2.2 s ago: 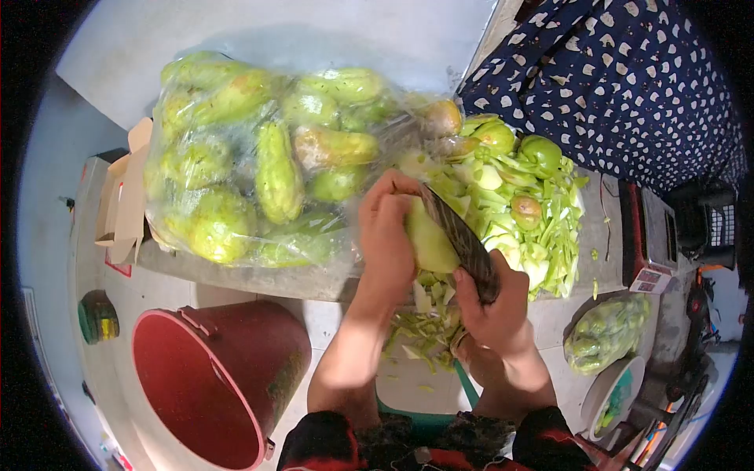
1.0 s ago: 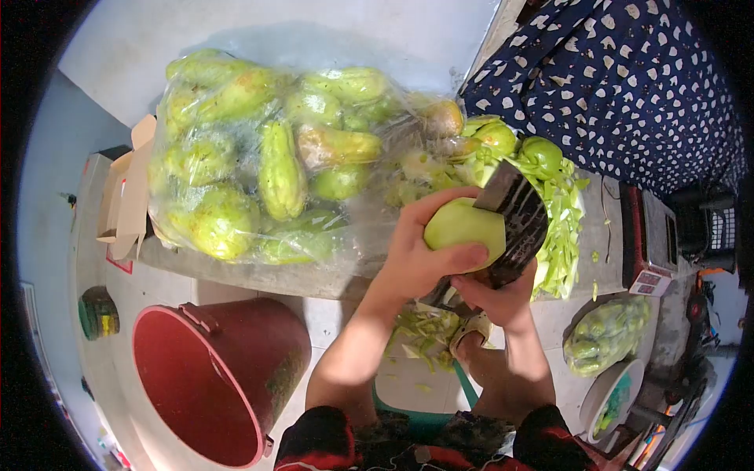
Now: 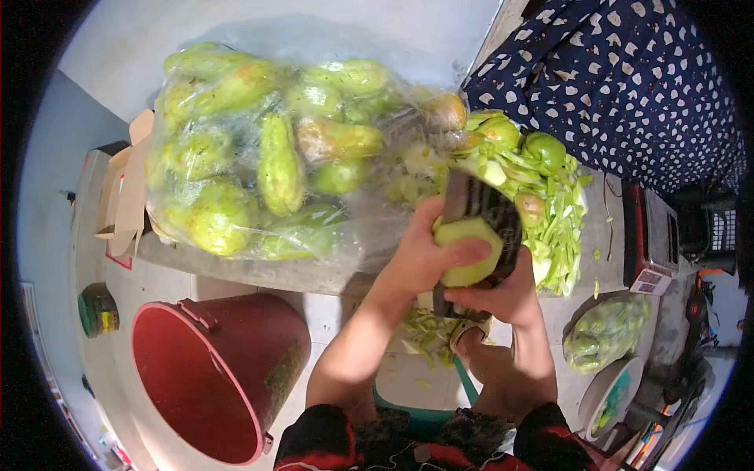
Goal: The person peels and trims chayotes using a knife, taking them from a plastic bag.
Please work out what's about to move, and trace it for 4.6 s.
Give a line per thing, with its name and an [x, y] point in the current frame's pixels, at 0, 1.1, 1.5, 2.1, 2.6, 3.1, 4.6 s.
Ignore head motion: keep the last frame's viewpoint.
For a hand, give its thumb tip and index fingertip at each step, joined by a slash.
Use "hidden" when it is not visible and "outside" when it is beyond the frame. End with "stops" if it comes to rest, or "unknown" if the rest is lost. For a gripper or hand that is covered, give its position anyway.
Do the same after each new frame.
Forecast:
cleaver knife with wooden handle: [490, 226] [519, 211] [509, 209] [470, 226] [469, 233] [473, 228] [450, 240]
peeled chayote piece: [468, 250] [421, 187] [414, 181] [415, 198] [416, 200] [429, 211] [391, 187]
left hand: [486, 242]/[480, 205] [379, 176]/[417, 161] [370, 170]/[389, 159] [388, 171]/[421, 161] [396, 169]/[424, 159] [410, 175]/[443, 173] [347, 172]/[380, 142]
right hand: [453, 293]/[460, 247] [535, 202]/[534, 219] [521, 204]/[519, 216] [483, 229]/[483, 244] [479, 235]/[482, 251] [484, 230]/[486, 248] [455, 265]/[468, 260]

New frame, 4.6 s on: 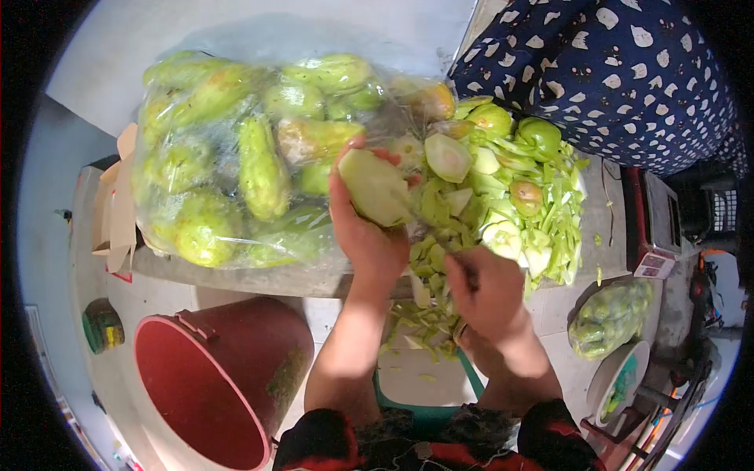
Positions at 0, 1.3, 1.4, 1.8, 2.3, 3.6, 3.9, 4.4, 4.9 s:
cleaver knife with wooden handle: [442, 239] [428, 224] [426, 224] [469, 217] [458, 226] [466, 228] [460, 221] [454, 216] [495, 196]
peeled chayote piece: [375, 187] [405, 187] [401, 188] [385, 182] [380, 193] [420, 217] [420, 208] [395, 188] [379, 185]
left hand: [325, 175]/[360, 139] [395, 191]/[393, 147] [393, 192]/[391, 149] [344, 162]/[379, 139] [333, 164]/[387, 143] [390, 180]/[436, 164] [391, 178]/[424, 161] [369, 164]/[387, 149] [344, 168]/[382, 148]
right hand: [447, 265]/[461, 258] [440, 269]/[449, 265] [439, 265]/[449, 265] [467, 255]/[471, 254] [468, 242]/[473, 252] [468, 245]/[478, 263] [461, 246]/[470, 268] [464, 235]/[466, 250] [497, 215]/[497, 226]

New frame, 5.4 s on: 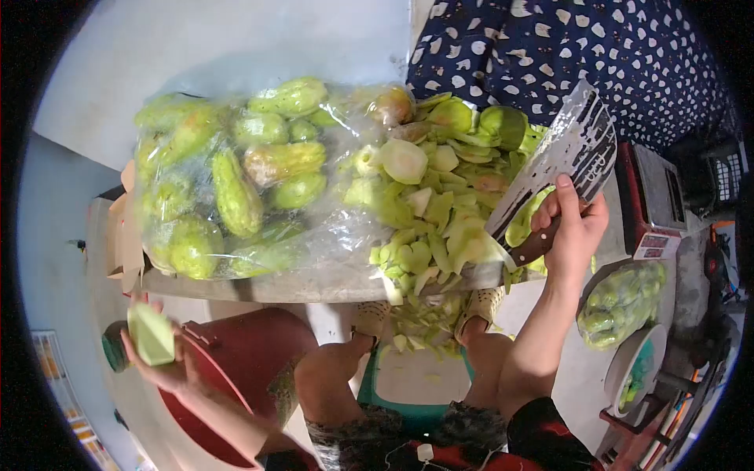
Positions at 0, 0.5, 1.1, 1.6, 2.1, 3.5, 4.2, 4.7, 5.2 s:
cleaver knife with wooden handle: [558, 167] [574, 174] [566, 169] [558, 170] [446, 203] [422, 213] [421, 219] [368, 226] [340, 253]
peeled chayote half: [403, 161] [403, 161] [403, 161] [407, 151] [390, 188] [367, 209] [373, 217] [325, 201] [307, 209]
left hand: [129, 330]/[137, 296] [217, 376]/[223, 376] [397, 155]/[398, 109] [402, 160]/[415, 136] [354, 170]/[393, 161] [325, 178]/[364, 172] [342, 180]/[371, 177] [288, 183]/[320, 171] [258, 211]/[294, 180]
right hand: [561, 175]/[561, 187] [579, 181]/[578, 194] [568, 176]/[569, 190] [559, 179]/[559, 196] [458, 211]/[464, 224] [424, 227]/[430, 233] [419, 234]/[425, 227] [387, 259]/[396, 250] [370, 290]/[365, 272]

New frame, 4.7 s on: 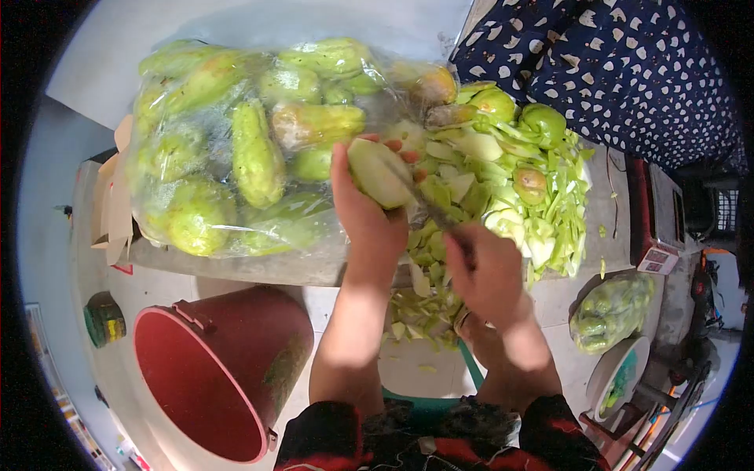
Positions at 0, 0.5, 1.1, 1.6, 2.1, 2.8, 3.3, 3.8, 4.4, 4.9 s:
cleaver knife with wooden handle: [429, 207] [389, 236] [400, 227] [401, 215] [424, 202] [484, 180] [463, 204] stops
peeled chayote half: [379, 173] [361, 179] [387, 178] [402, 178] [406, 171] [395, 174] [390, 182] [395, 187] [409, 190] [413, 192]
left hand: [337, 146]/[378, 138] [299, 175]/[347, 144] [328, 166]/[381, 143] [340, 163]/[394, 145] [368, 157]/[398, 136] [348, 147]/[397, 129] [344, 139]/[393, 131] [363, 142]/[406, 140] [368, 148]/[410, 143] [378, 150]/[414, 145]
right hand: [447, 247]/[458, 238] [419, 280]/[421, 260] [429, 273]/[431, 258] [426, 266]/[433, 250] [440, 245]/[450, 234] [492, 205]/[496, 196] [473, 223]/[475, 231] [475, 223]/[479, 225] [470, 222]/[475, 226] [468, 223]/[472, 225]

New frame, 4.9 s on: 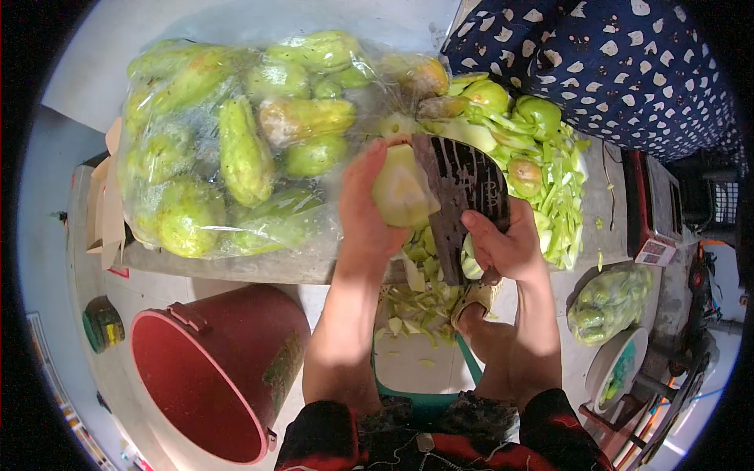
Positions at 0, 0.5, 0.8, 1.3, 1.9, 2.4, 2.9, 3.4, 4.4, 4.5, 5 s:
cleaver knife with wooden handle: [462, 198] [463, 195] [461, 194] [457, 191] [431, 196] [424, 192] [398, 229] [406, 219] [381, 245] [381, 246] [386, 239]
peeled chayote half: [404, 186] [411, 190] [416, 191] [413, 190] [381, 166] [353, 168] [330, 169] [330, 168] [339, 177] [338, 177] [354, 178]
left hand: [367, 143]/[404, 138] [365, 150]/[405, 141] [376, 152]/[405, 145] [380, 150]/[410, 138] [374, 155]/[392, 145] [305, 158]/[342, 130] [269, 163]/[314, 127] [265, 165]/[312, 128] [279, 185]/[315, 142] [278, 185]/[315, 142] [302, 179]/[337, 143]
right hand: [462, 217]/[466, 219] [461, 214]/[469, 222] [461, 215]/[469, 231] [456, 216]/[463, 227] [438, 223]/[445, 223] [443, 226]/[454, 230] [432, 257]/[438, 245] [440, 253]/[443, 241] [418, 275]/[417, 258] stops

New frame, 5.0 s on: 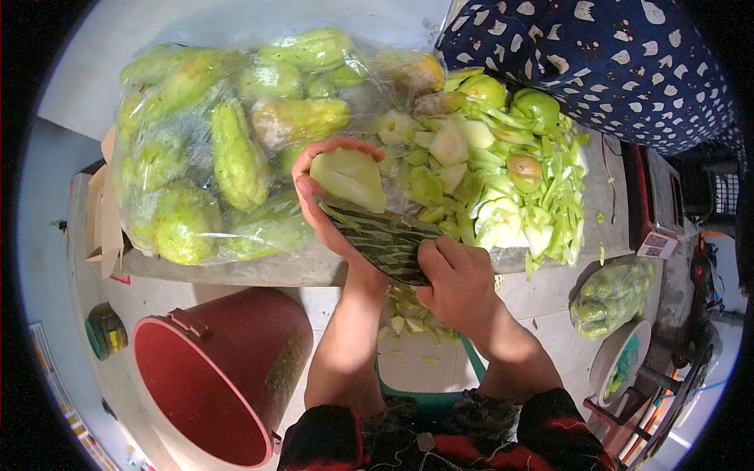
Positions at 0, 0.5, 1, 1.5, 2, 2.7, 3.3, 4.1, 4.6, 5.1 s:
cleaver knife with wooden handle: [384, 240] [387, 228] [389, 222] [415, 200] [388, 218] [390, 212] [467, 180] [385, 222] [414, 200] [468, 173]
peeled chayote half: [349, 179] [369, 178] [380, 174] [388, 178] [380, 171] [390, 171] [392, 177] [372, 173] [384, 177] [380, 173]
left hand: [295, 182]/[330, 144] [316, 180]/[353, 144] [325, 176]/[366, 140] [343, 156]/[393, 142] [329, 174]/[366, 139] [329, 166]/[385, 139] [330, 150]/[381, 129] [307, 177]/[357, 137] [332, 164]/[375, 134] [319, 143]/[375, 125]
right hand: [421, 274]/[419, 254] [422, 270]/[422, 253] [421, 272]/[424, 252] [437, 251]/[440, 238] [419, 271]/[423, 252] [427, 259]/[430, 247] [461, 217]/[468, 216] [422, 268]/[426, 253] [436, 244]/[445, 239] [468, 215]/[468, 206]

